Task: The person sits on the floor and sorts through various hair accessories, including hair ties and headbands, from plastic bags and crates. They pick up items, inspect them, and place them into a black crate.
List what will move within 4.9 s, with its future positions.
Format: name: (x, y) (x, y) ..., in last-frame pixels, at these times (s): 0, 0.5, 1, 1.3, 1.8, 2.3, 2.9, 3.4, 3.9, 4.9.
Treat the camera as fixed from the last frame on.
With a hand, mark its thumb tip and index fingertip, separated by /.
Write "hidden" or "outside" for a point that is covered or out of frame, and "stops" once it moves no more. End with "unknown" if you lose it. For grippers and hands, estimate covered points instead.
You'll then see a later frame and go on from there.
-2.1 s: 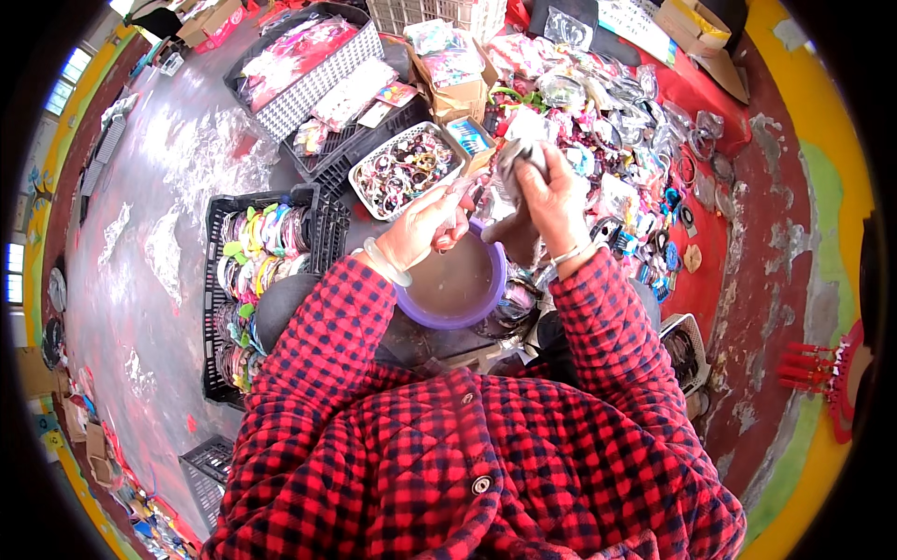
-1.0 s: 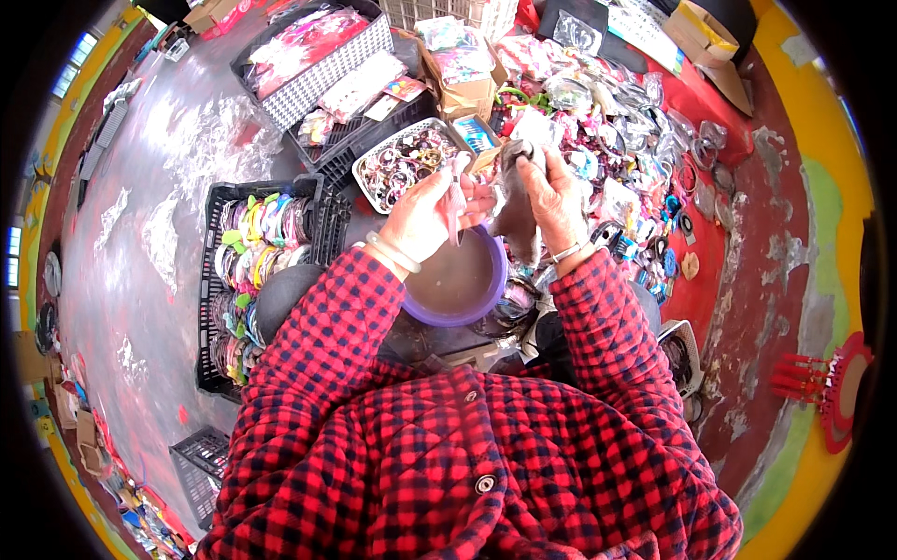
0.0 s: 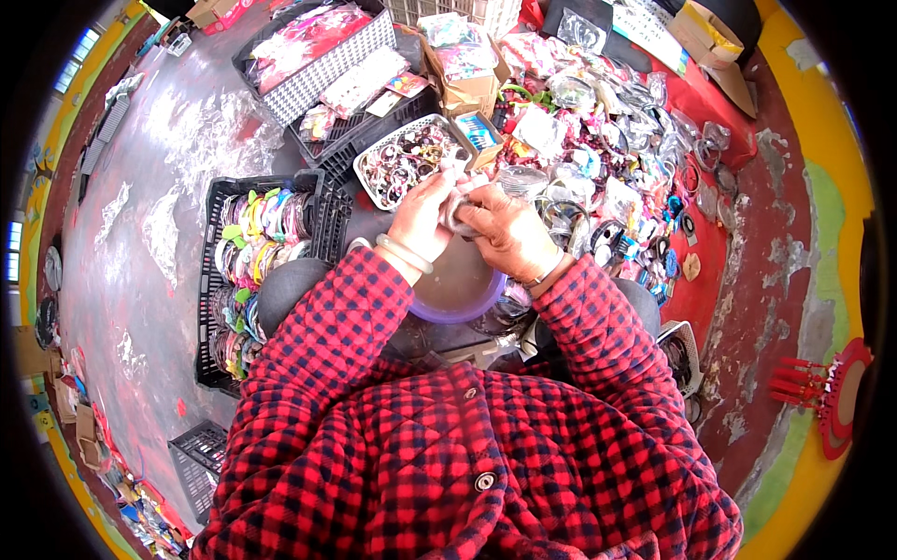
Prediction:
grey cleaning cloth: (460, 214) (464, 198) (493, 212) (463, 207) (456, 209) (476, 207) (482, 231) (517, 181) (488, 194) (501, 172)
headband with pink bow: (460, 174) (444, 166) (447, 171) (444, 168) (444, 164) (454, 177) (435, 169) (461, 173) (466, 205) (477, 196)
left hand: (445, 173)/(465, 174) (448, 169)/(459, 160) (434, 155)/(447, 151) (445, 169)/(459, 162) (449, 170)/(459, 158) (431, 158)/(446, 157) (416, 151)/(436, 152) (475, 191)/(481, 177) (482, 220)/(495, 200) (490, 211)/(495, 218)
right hand: (476, 231)/(463, 217) (474, 208)/(465, 189) (499, 193)/(495, 182) (470, 219)/(460, 201) (465, 217)/(455, 199) (479, 209)/(471, 191) (472, 197)/(461, 188) (540, 168)/(532, 150) (486, 195)/(491, 164) (500, 186)/(512, 172)

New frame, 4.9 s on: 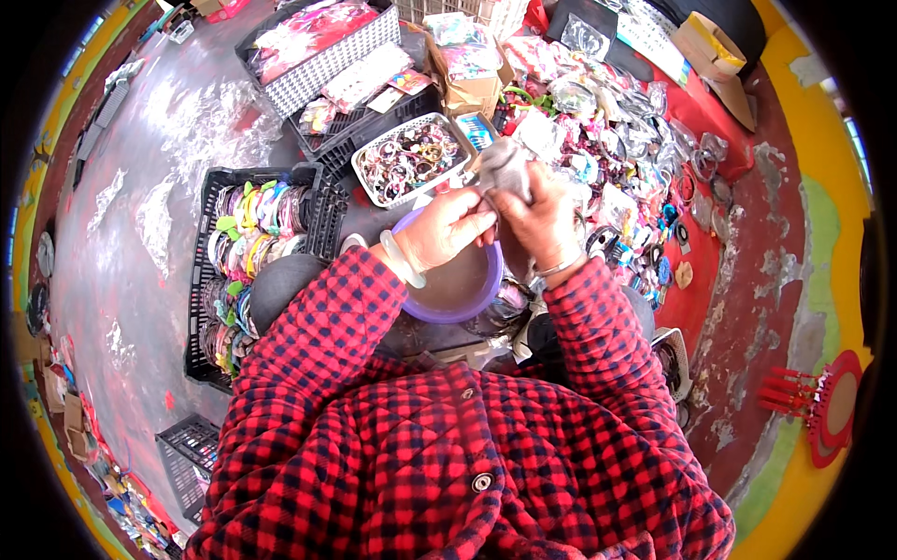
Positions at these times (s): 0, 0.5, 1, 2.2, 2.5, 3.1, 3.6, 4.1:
grey cleaning cloth: (505, 174) (505, 182) (512, 181) (499, 189) (534, 166) (530, 207) (503, 200) (485, 196)
headband with pink bow: (479, 196) (481, 198) (486, 196) (478, 197) (483, 189) (444, 166) (451, 175) (461, 176)
left hand: (493, 212)/(497, 219) (488, 216)/(489, 223) (490, 218)/(493, 224) (486, 222)/(493, 212) (483, 213)/(489, 205) (439, 160)/(453, 159) (453, 171)/(453, 168) (467, 183)/(471, 176)
right hand: (503, 187)/(515, 174) (501, 186)/(513, 167) (502, 192)/(519, 174) (495, 194)/(504, 180) (528, 173)/(536, 162) (542, 156)/(547, 171) (527, 173)/(515, 166) (485, 201)/(478, 186)

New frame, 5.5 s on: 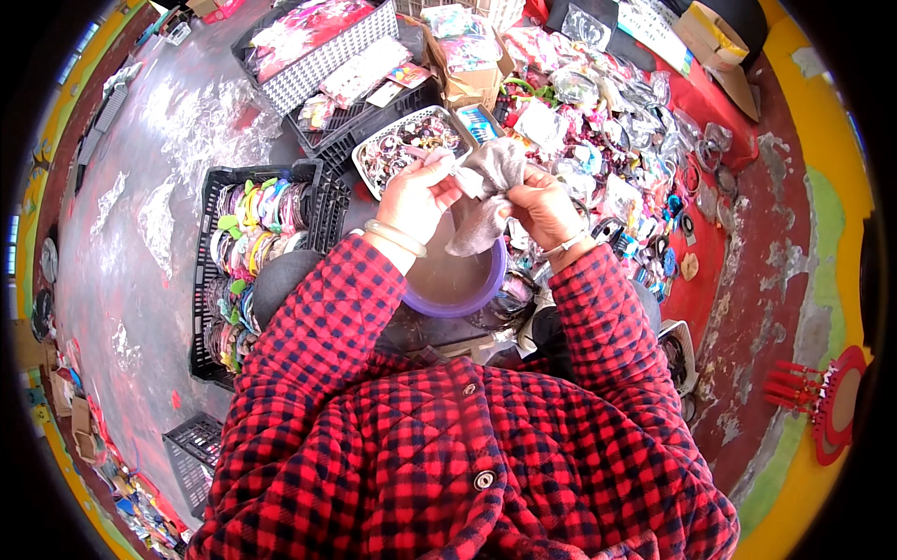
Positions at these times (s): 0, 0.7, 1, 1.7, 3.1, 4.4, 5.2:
grey cleaning cloth: (488, 189) (481, 198) (481, 193) (502, 174) (469, 210) (507, 228) (457, 222)
headband with pink bow: (454, 169) (455, 169) (453, 170) (454, 166) (424, 166) (458, 170) (412, 147)
left hand: (443, 157)/(451, 156) (454, 169)/(458, 164) (451, 168)/(457, 165) (422, 146)/(433, 148) (465, 162)/(464, 166) (477, 181)/(476, 174) (233, 264)/(240, 249)
right hand: (506, 192)/(492, 170) (480, 203)/(479, 202) (484, 205)/(484, 208) (514, 175)/(507, 162) (482, 195)/(483, 178) (496, 209)/(495, 187) (457, 169)/(460, 169)

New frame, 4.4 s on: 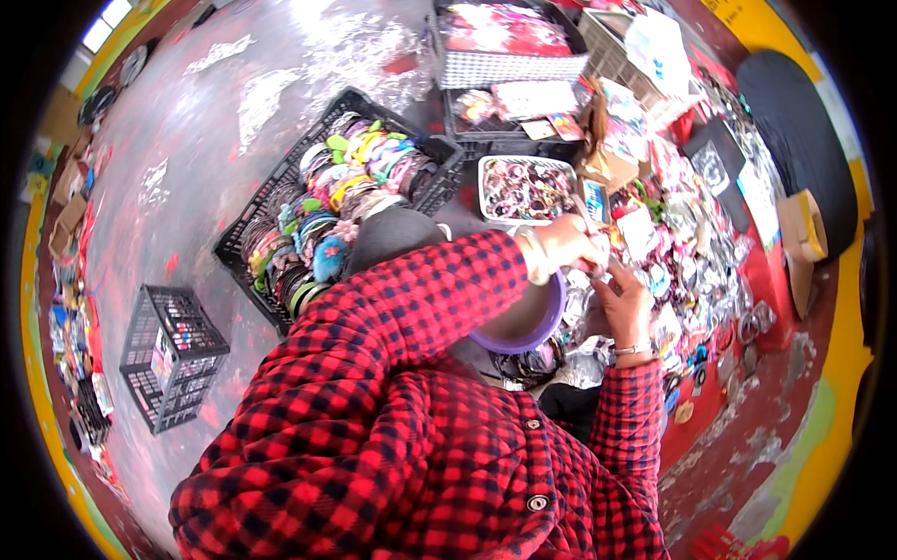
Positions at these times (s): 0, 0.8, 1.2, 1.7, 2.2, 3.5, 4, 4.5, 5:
grey cleaning cloth: (597, 305) (566, 278) (513, 224) (469, 218) (480, 233) (345, 225) (373, 238) (381, 248) (389, 249)
headband with pink bow: (591, 238) (568, 197) (484, 175) (437, 178) (460, 184) (296, 204) (322, 223) (330, 231) (341, 229)
left hand: (605, 257)/(606, 251) (363, 187)/(376, 179) (323, 273)/(327, 271) (388, 246)/(396, 239) (389, 236)/(408, 226) (344, 292)/(349, 289) (364, 284)/(362, 271) (358, 281)/(355, 267) (356, 277)/(354, 264)
right hand: (598, 285)/(607, 268) (594, 237)/(595, 239) (513, 186)/(516, 179) (472, 188)/(470, 183) (486, 198)/(485, 200) (311, 204)/(316, 202) (341, 215)/(347, 216) (349, 223)/(353, 223) (360, 225)/(364, 223)

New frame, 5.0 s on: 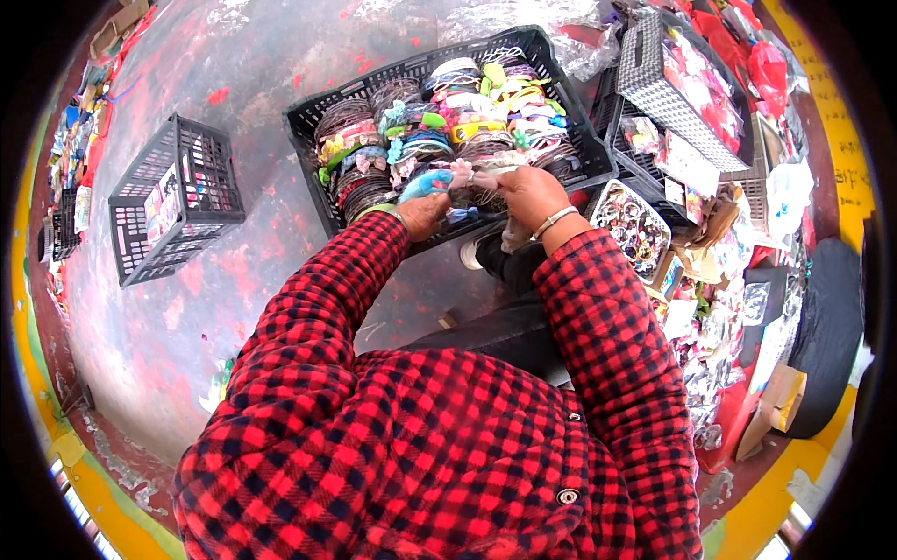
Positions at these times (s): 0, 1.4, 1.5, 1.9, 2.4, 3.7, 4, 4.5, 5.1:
grey cleaning cloth: (516, 234) (508, 235) (504, 238) hidden hidden (684, 373) (636, 400) (619, 378) (614, 374)
headband with pink bow: (474, 179) (462, 203) (459, 208) (446, 224) hidden hidden hidden hidden hidden
black crate of colourful headbands: (444, 140) (444, 140) (444, 140) (444, 140) (444, 140) (455, 138) (450, 131) (443, 142) (406, 122)
left hand: (443, 224)/(448, 208) (432, 219)/(439, 217) (434, 219)/(441, 214) (433, 221)/(446, 216) (443, 226)/(448, 221) (465, 226)/(464, 226) (493, 197)/(483, 216) (533, 200)/(517, 203) (411, 187)/(421, 190)
right hand: (500, 190)/(502, 188) (491, 203)/(492, 204) (485, 209)/(486, 211) (473, 223)/(466, 219) (497, 212)/(489, 207) (709, 399)/(715, 385) (662, 399)/(670, 388) (642, 376)/(643, 364) (640, 370)/(642, 355)

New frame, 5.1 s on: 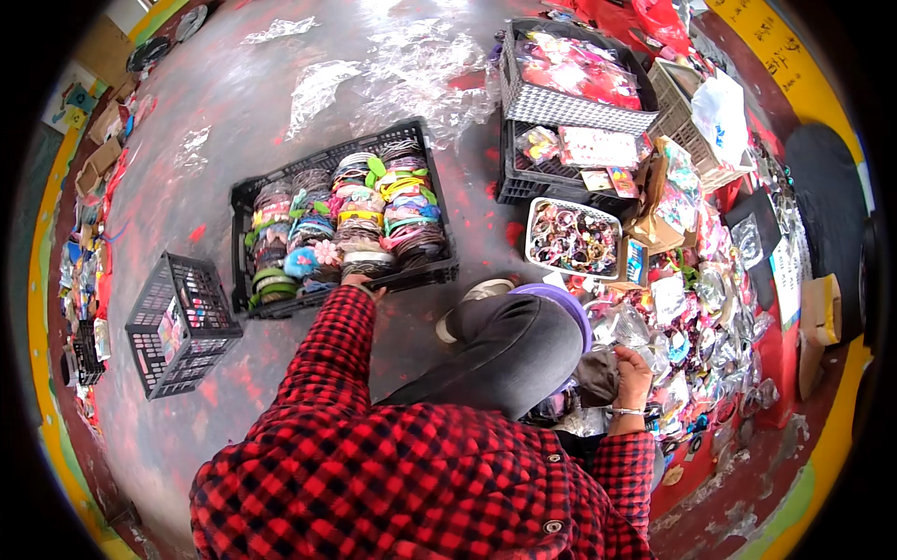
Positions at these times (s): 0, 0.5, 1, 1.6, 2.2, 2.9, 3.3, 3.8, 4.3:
grey cleaning cloth: (596, 378) (590, 375) (598, 403) (595, 404) (595, 400) (586, 398) (583, 395) (584, 395) (587, 404)
black crate of colourful headbands: (343, 221) (321, 239) (305, 234) (325, 250) (305, 269) (302, 258) (348, 243) (391, 232) (391, 232)
left hand: (363, 275)/(373, 275) (286, 241)/(282, 244) (421, 166)/(392, 183) (441, 255)/(407, 240) (348, 277)/(335, 266) (355, 202)/(351, 201) (436, 231)/(432, 222) (442, 316)/(447, 302) (381, 300)/(402, 310)
right hand: (622, 363)/(618, 348) (614, 359)/(609, 344) (628, 393)/(627, 381) (623, 393)/(620, 381) (620, 387)/(618, 372) (613, 389)/(610, 377) stops

